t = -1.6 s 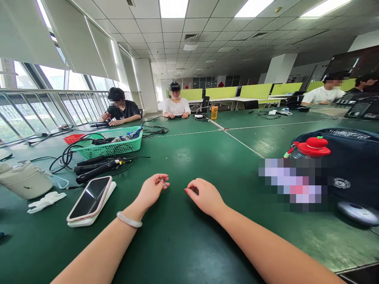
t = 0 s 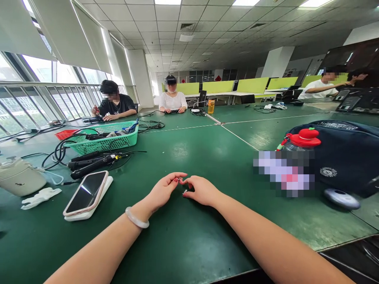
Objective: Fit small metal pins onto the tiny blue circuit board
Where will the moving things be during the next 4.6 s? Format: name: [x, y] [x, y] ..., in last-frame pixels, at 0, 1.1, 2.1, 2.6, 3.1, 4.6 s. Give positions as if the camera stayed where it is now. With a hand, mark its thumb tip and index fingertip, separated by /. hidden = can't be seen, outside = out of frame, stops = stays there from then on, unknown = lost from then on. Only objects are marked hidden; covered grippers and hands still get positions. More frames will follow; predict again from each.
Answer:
tiny blue circuit board: [179, 180] [181, 183] [183, 185] [179, 184] [178, 184] [179, 191]
left hand: [180, 179]/[186, 176] [183, 187]/[185, 178] [185, 191]/[187, 181] [181, 189]/[184, 182] [181, 188]/[183, 180] [185, 196]/[180, 191]
right hand: [184, 196]/[183, 186] [187, 184]/[184, 186] [186, 187]/[188, 183] [194, 193]/[193, 192] [191, 192]/[192, 194] [185, 189]/[185, 191]

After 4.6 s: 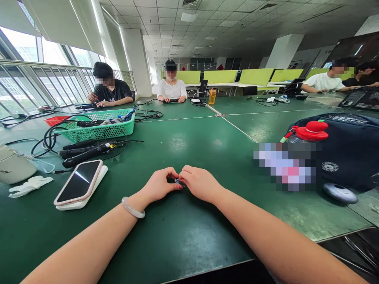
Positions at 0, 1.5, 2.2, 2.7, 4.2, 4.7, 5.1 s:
right hand: [183, 180]/[183, 182] [187, 188]/[189, 190] [185, 186]/[186, 189] [186, 180]/[187, 184] [184, 179]/[181, 183] [182, 181]/[183, 180] [182, 178]/[184, 179]

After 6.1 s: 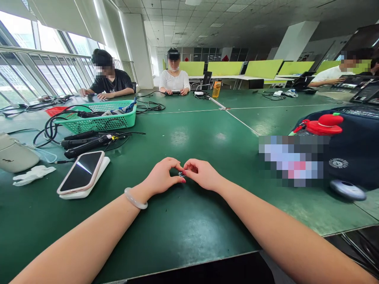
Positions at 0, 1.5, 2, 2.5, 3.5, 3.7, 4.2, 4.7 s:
tiny blue circuit board: [181, 174] [179, 166] [179, 166] [179, 164] [180, 169] [180, 168] [181, 171] [181, 173]
small silver metal pin: hidden hidden hidden [192, 173] [192, 173] [192, 173] [192, 172] [183, 173]
left hand: [185, 179]/[182, 173] [182, 171]/[179, 166] [183, 171]/[178, 167] [182, 169]/[177, 164] [183, 173]/[181, 168] [183, 174]/[180, 168] [183, 177]/[180, 170] [185, 180]/[181, 174]
right hand: [184, 172]/[185, 172] [185, 167]/[182, 168] [187, 167]/[185, 170] [191, 162]/[183, 160] [190, 175]/[193, 178] [199, 174]/[196, 176] [196, 171]/[197, 173] [187, 173]/[186, 175]

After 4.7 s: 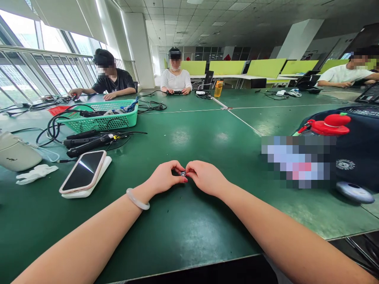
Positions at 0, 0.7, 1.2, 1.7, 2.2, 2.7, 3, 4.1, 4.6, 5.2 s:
left hand: [187, 180]/[183, 174] [187, 176]/[185, 170] [186, 173]/[189, 165] [129, 161]/[132, 157] [129, 160]/[130, 158] unknown
right hand: [189, 173]/[188, 175] [189, 174]/[190, 173] [181, 176]/[187, 176] [189, 167]/[195, 173] [188, 172]/[191, 177] [186, 172]/[190, 178] [188, 172]/[189, 177] [191, 172]/[190, 177] [185, 175]/[184, 174] [188, 168]/[186, 170]

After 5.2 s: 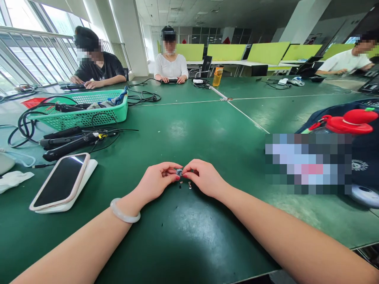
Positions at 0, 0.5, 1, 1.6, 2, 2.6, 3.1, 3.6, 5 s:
tiny blue circuit board: [179, 172] [179, 172] [179, 174] [179, 173] [179, 174] [172, 175] [175, 171] [175, 171] [177, 177]
left hand: [178, 177]/[181, 169] [179, 176]/[181, 169] [179, 178]/[182, 170] [180, 179]/[183, 171] [181, 180]/[183, 169] [175, 178]/[180, 176] [177, 174]/[181, 168] [175, 173]/[179, 167] [185, 184]/[182, 176]
right hand: [185, 173]/[182, 176] [185, 172]/[182, 175] [184, 173]/[183, 176] [184, 173]/[184, 176] [184, 175]/[185, 178] [193, 178]/[188, 181] [190, 180]/[192, 183] [188, 172]/[191, 177] [181, 177]/[184, 179]

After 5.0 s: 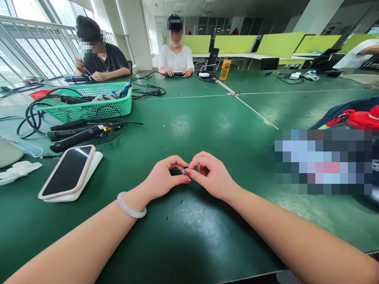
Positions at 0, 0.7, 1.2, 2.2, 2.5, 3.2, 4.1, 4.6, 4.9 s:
left hand: [191, 179]/[188, 170] [191, 180]/[187, 171] [188, 176]/[184, 168] [188, 178]/[186, 171] [188, 179]/[186, 171] [185, 172]/[182, 166] [189, 174]/[186, 168] stops
right hand: [188, 170]/[190, 173] [187, 171]/[191, 173] [191, 166]/[193, 169] [191, 169]/[188, 173] [190, 170]/[188, 174] [189, 178]/[188, 179] [189, 167]/[190, 168] stops

